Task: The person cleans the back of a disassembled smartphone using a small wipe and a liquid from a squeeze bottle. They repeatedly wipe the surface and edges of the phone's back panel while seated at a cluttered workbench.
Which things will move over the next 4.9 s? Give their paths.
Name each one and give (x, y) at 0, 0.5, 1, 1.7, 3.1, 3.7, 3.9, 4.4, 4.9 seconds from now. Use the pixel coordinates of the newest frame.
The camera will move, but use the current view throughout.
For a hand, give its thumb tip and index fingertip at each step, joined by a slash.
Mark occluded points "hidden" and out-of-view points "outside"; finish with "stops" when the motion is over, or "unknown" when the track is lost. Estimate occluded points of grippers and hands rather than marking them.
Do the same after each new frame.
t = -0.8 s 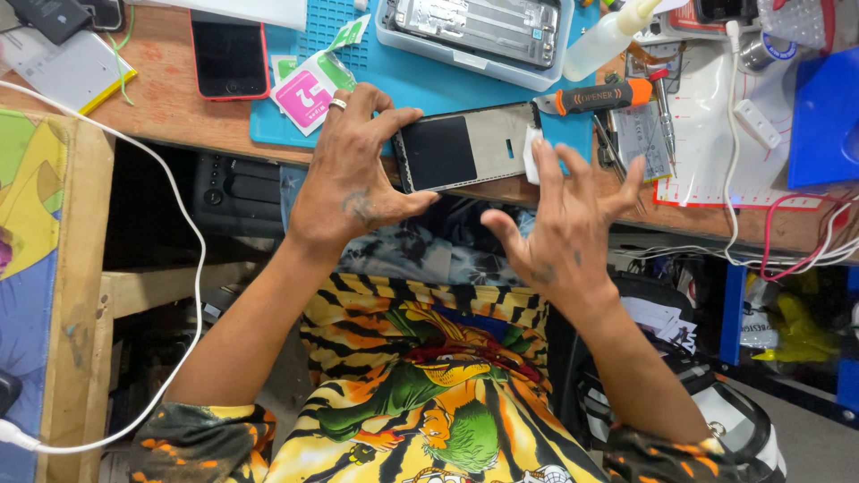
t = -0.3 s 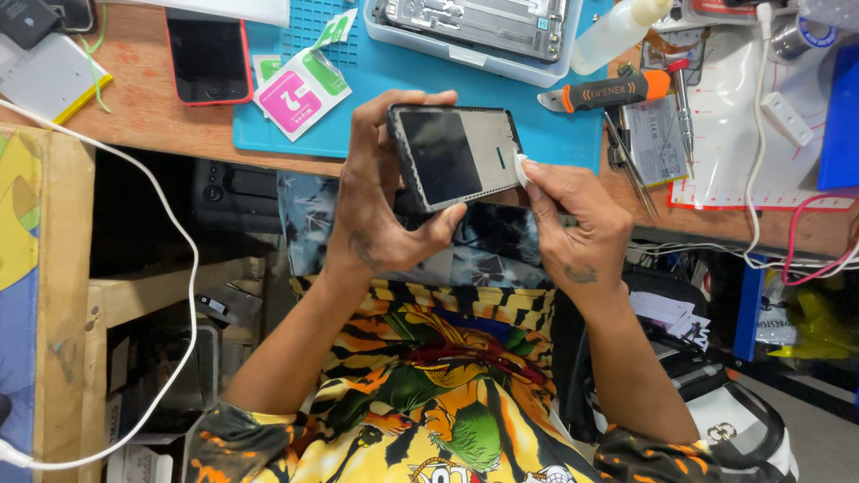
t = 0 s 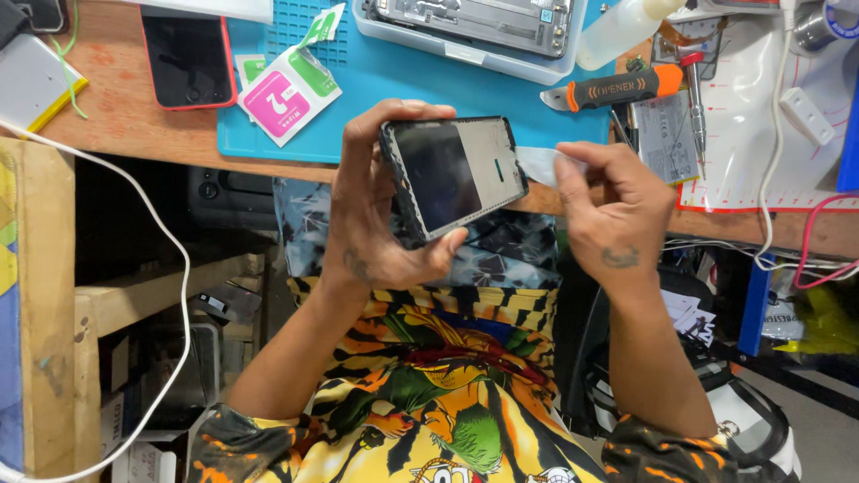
disassembled smartphone frame: (455, 174) (454, 191) (457, 199) (455, 196) (456, 192) (452, 174) stops
small white wipe: (540, 165) (534, 179) (524, 146) (533, 168) (516, 127) (602, 139) (586, 137) (542, 145) (545, 149)
left hand: (463, 234)/(412, 121) (478, 250)/(416, 144) (479, 255)/(416, 156) (479, 249)/(415, 153) (476, 248)/(407, 162) (456, 239)/(389, 165) (448, 238)/(384, 145) (456, 237)/(405, 155) (471, 241)/(405, 155)
right hand: (559, 165)/(561, 153) (528, 169)/(537, 170) (526, 142)/(535, 149) (530, 158)/(539, 164) (516, 123)/(529, 130) (606, 133)/(619, 129) (606, 142)/(622, 127) (561, 182)/(534, 143) (547, 196)/(523, 158)

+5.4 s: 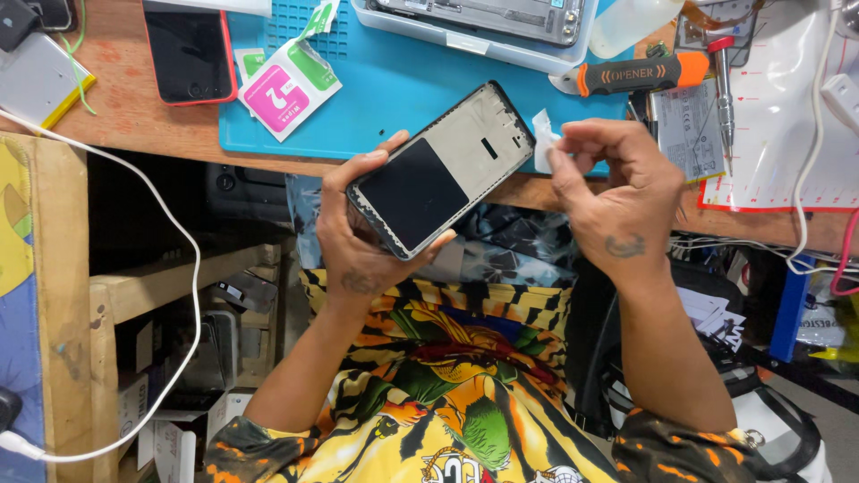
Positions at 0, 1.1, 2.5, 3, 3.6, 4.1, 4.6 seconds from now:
disassembled smartphone frame: (442, 169) (440, 162) (434, 155) (440, 154) (443, 149) (409, 212) (431, 251)
small white wipe: (545, 141) (447, 201) (473, 114) (421, 180) (413, 241) (519, 165) (414, 288)
left hand: (456, 238)/(382, 156) (455, 232)/(381, 153) (460, 222)/(383, 127) (453, 215)/(383, 136) (442, 209)/(382, 132) (336, 201)/(371, 115) (363, 207)/(444, 197)
right hand: (546, 155)/(560, 134) (453, 260)/(433, 202) (478, 184)/(472, 109) (438, 287)/(419, 181) (439, 232)/(444, 229) (525, 171)/(544, 163) (394, 301)/(403, 166)

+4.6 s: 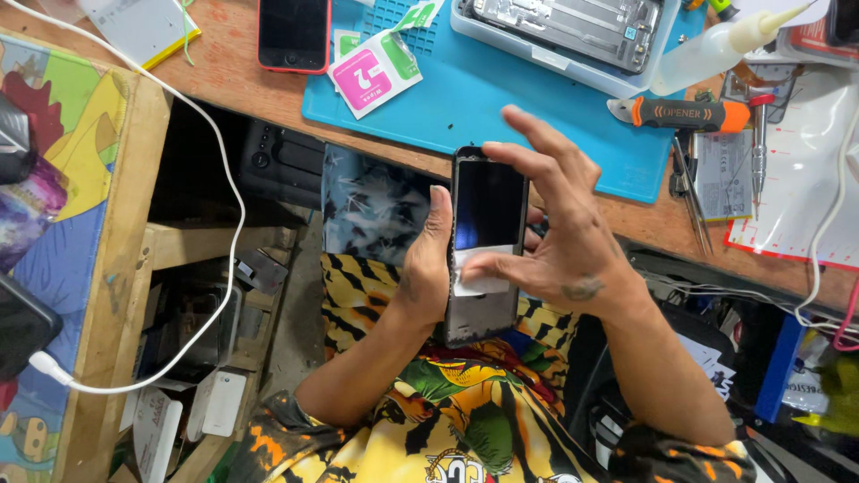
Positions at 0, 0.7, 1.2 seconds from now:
disassembled smartphone frame: (486, 247) (487, 278) (489, 261)
small white wipe: (482, 271) (492, 205) (491, 181)
left hand: (429, 196)/(502, 199) (455, 216)/(532, 259) (436, 206)/(509, 210)
right hand: (460, 281)/(489, 156) (490, 186)/(491, 186) (530, 218)/(534, 170)

